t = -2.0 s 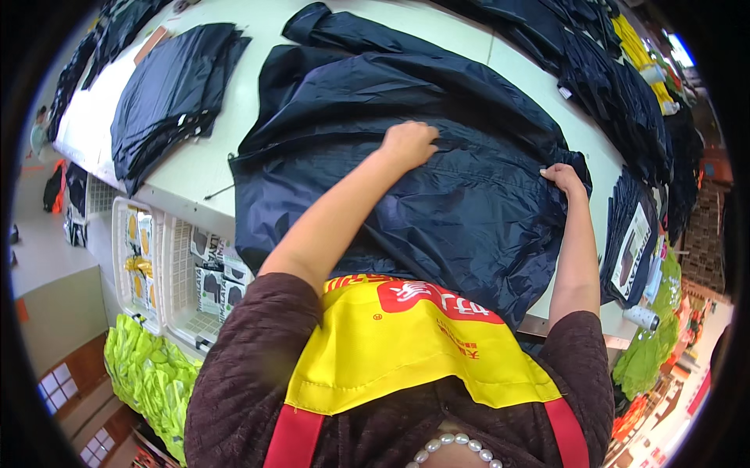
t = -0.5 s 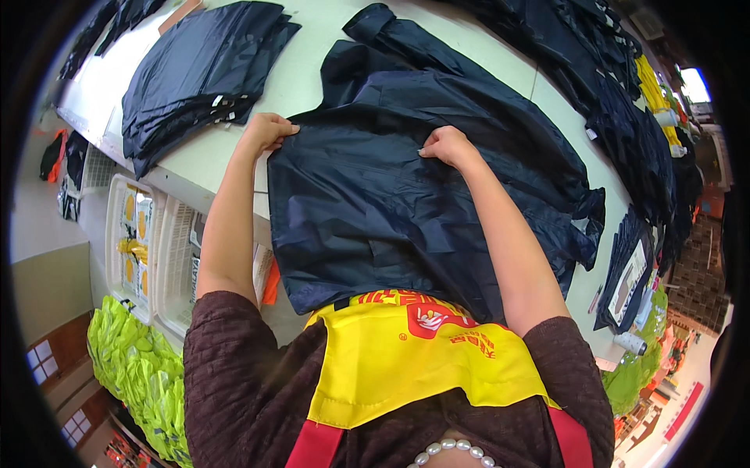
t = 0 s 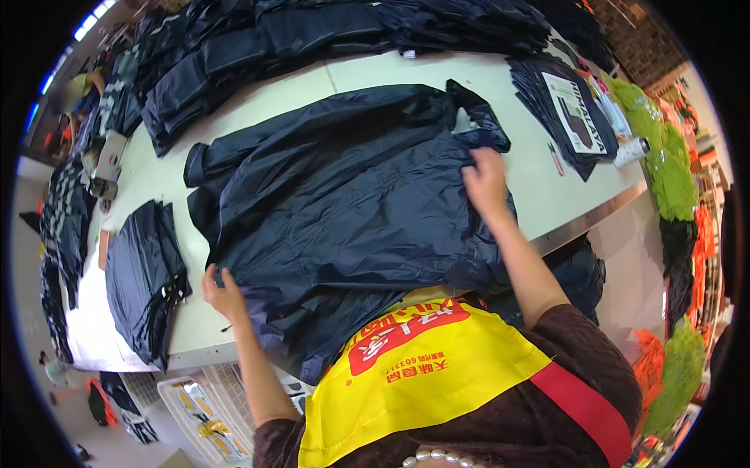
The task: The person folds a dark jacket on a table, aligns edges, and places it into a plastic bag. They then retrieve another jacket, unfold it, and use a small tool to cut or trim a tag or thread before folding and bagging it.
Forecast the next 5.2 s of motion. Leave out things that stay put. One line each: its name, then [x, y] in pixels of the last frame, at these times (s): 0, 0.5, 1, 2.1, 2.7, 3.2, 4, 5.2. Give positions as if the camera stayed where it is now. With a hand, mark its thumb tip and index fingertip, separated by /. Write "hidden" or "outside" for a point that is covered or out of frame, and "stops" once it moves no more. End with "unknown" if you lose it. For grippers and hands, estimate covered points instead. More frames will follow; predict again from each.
dark navy rain jacket: [352, 211] [344, 217] [331, 270] [365, 179] [373, 184] [351, 179] [372, 184] [347, 155]
left hand: [224, 266]/[212, 263] [452, 246]/[442, 224] [196, 440]/[161, 414] [318, 29]/[320, 17] [283, 238]/[254, 220] [257, 297]/[259, 303] [300, 293]/[272, 274] [313, 106]/[305, 98]
right hand: [470, 170]/[474, 154] [425, 217]/[421, 203] [373, 171]/[379, 127] [538, 197]/[523, 200] [541, 280]/[532, 276] [440, 152]/[452, 136] [453, 200]/[460, 168] [367, 33]/[379, 17]

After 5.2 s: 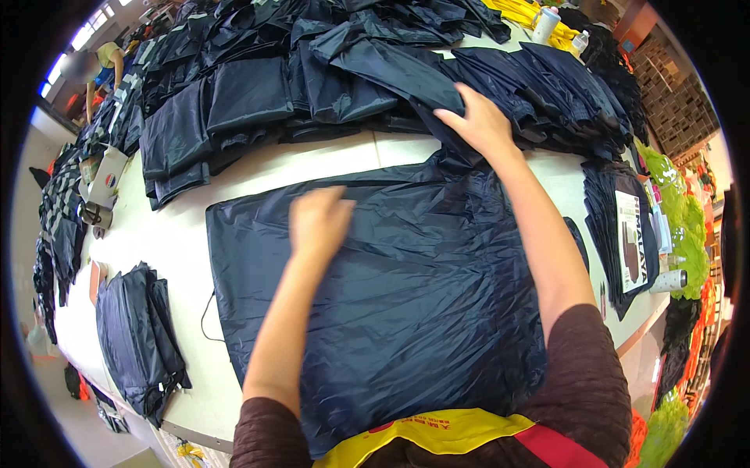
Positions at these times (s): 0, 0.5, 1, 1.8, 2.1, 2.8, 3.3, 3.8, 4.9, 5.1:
dark navy rain jacket: [387, 287] [406, 302] [399, 304] [377, 310] [370, 311] [386, 313] [372, 302] [379, 298] [391, 358] [406, 361]
left hand: [350, 207]/[341, 191] [427, 212]/[423, 182] [254, 259]/[265, 239] [223, 274]/[225, 277] [201, 329]/[218, 326] [205, 334]/[211, 324] [211, 229]/[208, 232] [234, 227]/[216, 216] [267, 357]/[246, 336] [281, 404]/[260, 384]
right hand: [442, 112]/[460, 87] [413, 235]/[395, 206] [517, 211]/[508, 187] [514, 217]/[499, 196] [518, 213]/[507, 191] [492, 211]/[475, 178] [432, 150]/[436, 143] [463, 181]/[471, 153] [473, 326]/[480, 291] [550, 351]/[571, 331]

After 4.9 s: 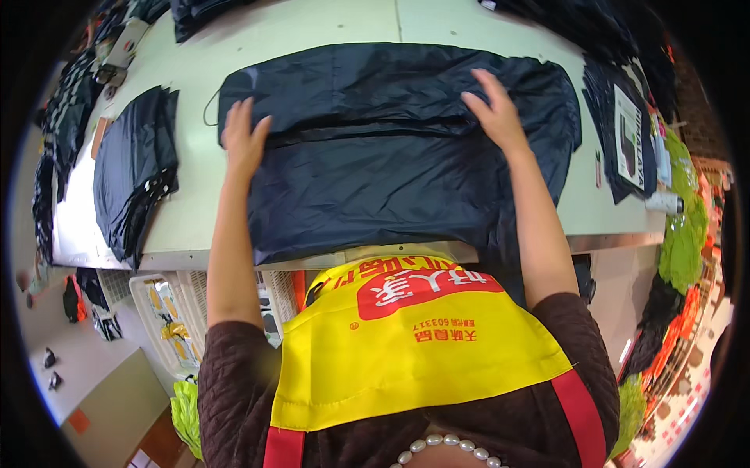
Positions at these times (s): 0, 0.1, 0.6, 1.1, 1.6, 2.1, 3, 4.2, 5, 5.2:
dark navy rain jacket: [387, 146] [401, 145] [404, 147] [397, 151] [375, 143] [377, 137] [376, 145] [370, 143] [390, 157] [391, 149]
left hand: [267, 123]/[252, 104] [267, 177]/[252, 153] [457, 246]/[472, 222] [461, 267]/[466, 241] [242, 183]/[220, 169] [214, 233]/[215, 225] [185, 240]/[184, 233] [256, 244]/[240, 218] [216, 228]/[217, 208] [236, 169]/[231, 151]
right hand: [469, 102]/[476, 79] [546, 171]/[566, 157] [490, 253]/[477, 239] [470, 241]/[490, 219] [459, 219]/[454, 190] [444, 230]/[453, 189] [514, 155]/[517, 156] [428, 246]/[429, 195] [504, 156]/[508, 162] [475, 125]/[485, 129]

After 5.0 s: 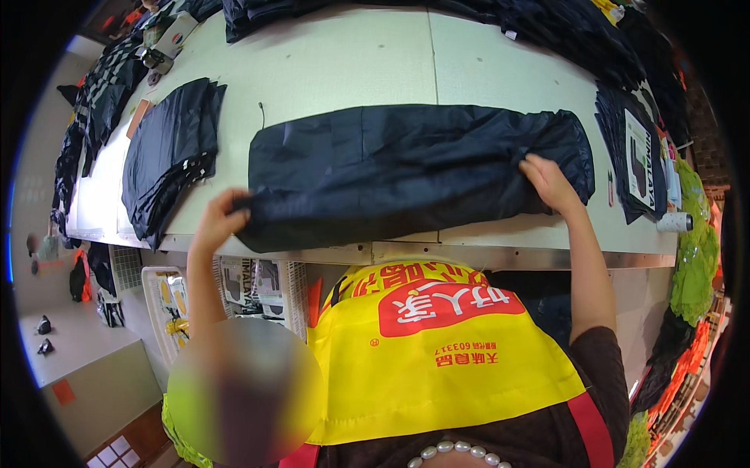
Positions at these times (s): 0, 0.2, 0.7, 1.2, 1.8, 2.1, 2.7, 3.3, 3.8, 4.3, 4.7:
dark navy rain jacket: [416, 170] [417, 164] [411, 164] [400, 158] [439, 151] [465, 153] [459, 162] [438, 163] [438, 158] [438, 160] [452, 163]
dark navy rain trousers: hidden hidden hidden hidden hidden outside outside outside outside outside [480, 25]
left hand: [249, 215]/[252, 197] [272, 167]/[269, 149] [282, 148]/[273, 142] [273, 154]/[252, 163] [326, 154]/[326, 138] [378, 156]/[377, 146] [382, 168]/[379, 165] [387, 190]/[385, 184] [389, 183]/[386, 178] [391, 181]/[389, 177] [388, 170]/[386, 165]
right hand: [521, 165]/[524, 172] [495, 141]/[503, 146] [502, 141]/[509, 145] [405, 161]/[414, 131] [338, 206]/[329, 173] [374, 215]/[377, 204] [421, 45]/[420, 43] outside outside outside [522, 37]/[529, 20]

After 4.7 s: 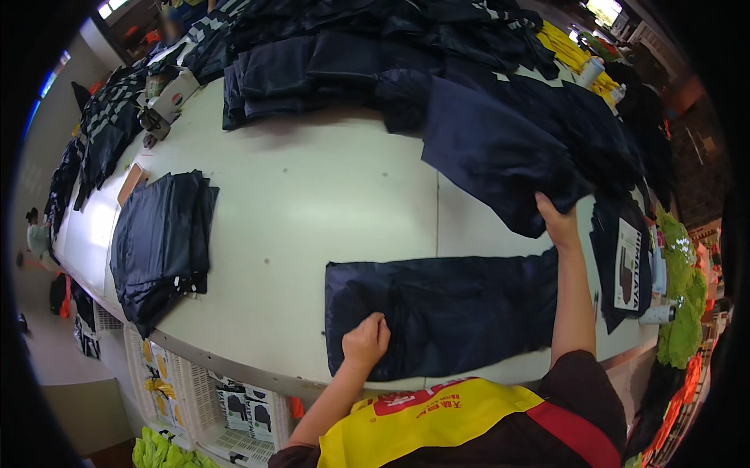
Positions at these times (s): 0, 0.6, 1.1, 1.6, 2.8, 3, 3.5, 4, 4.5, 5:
dark navy rain jacket: [445, 316] [457, 319] [454, 320] [441, 312] [487, 329] [487, 329] [489, 298] [402, 304] [389, 320] [382, 311]
dark navy rain trousers: [492, 146] [581, 213] [554, 232] [519, 212] [383, 291] [386, 300] [391, 295] hidden hidden hidden
left hand: [383, 321]/[382, 316] [382, 313]/[381, 309] [379, 313]/[379, 308] [385, 319]/[382, 313] [403, 397]/[398, 375] [424, 355]/[422, 314] [419, 347]/[425, 301] [432, 367]/[434, 335] [388, 334]/[382, 297] [367, 306]/[350, 274]
right hand: [540, 191]/[551, 166] [654, 249]/[649, 236] [596, 193]/[597, 193] [475, 207]/[486, 185] [455, 296]/[444, 301] [454, 296]/[439, 298] [590, 279]/[581, 276] [332, 362]/[326, 337] [443, 372]/[435, 371] [412, 294]/[423, 263]

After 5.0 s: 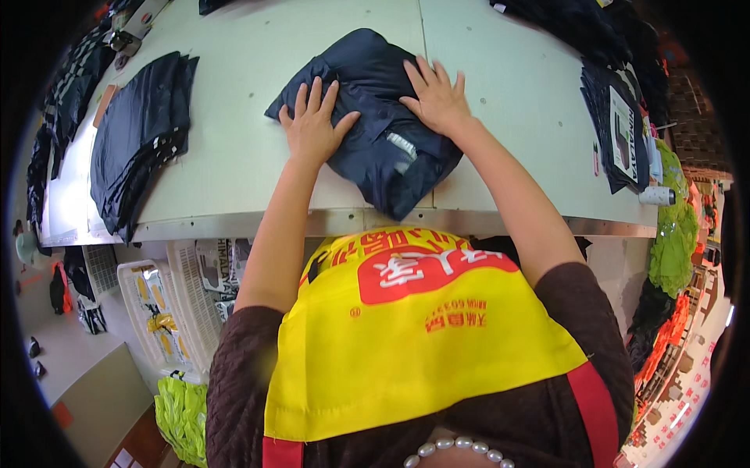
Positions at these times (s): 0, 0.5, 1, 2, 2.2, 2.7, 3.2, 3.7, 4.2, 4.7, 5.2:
dark navy rain jacket: [375, 117] [374, 123] [378, 117] [466, 105] [527, 113] [537, 128] [536, 128] [506, 142] [465, 171] [467, 153] [500, 163]
flat dark storage bag: [141, 131] [141, 131] [141, 131] [141, 131] [136, 136] [333, 87] [399, 104] [395, 107] [387, 92] [373, 85] [435, 30]
left hand: [359, 116]/[338, 84] [354, 116]/[337, 85] [343, 140]/[361, 118] [234, 85]/[231, 81] [172, 118]/[171, 118] [402, 143]/[393, 144] [384, 144]/[383, 131] [395, 107]/[382, 107] [413, 110]/[407, 108] [415, 154]/[427, 139] [395, 169]/[390, 125]
right hand: [405, 93]/[413, 62] [380, 84]/[402, 39] [389, 91]/[414, 71] [468, 130]/[476, 96] [523, 126]/[536, 104] [543, 140]/[551, 124] [544, 141]/[552, 117] [522, 161]/[523, 127] [468, 181]/[466, 156] [458, 153]/[466, 133] [497, 131]/[481, 100]

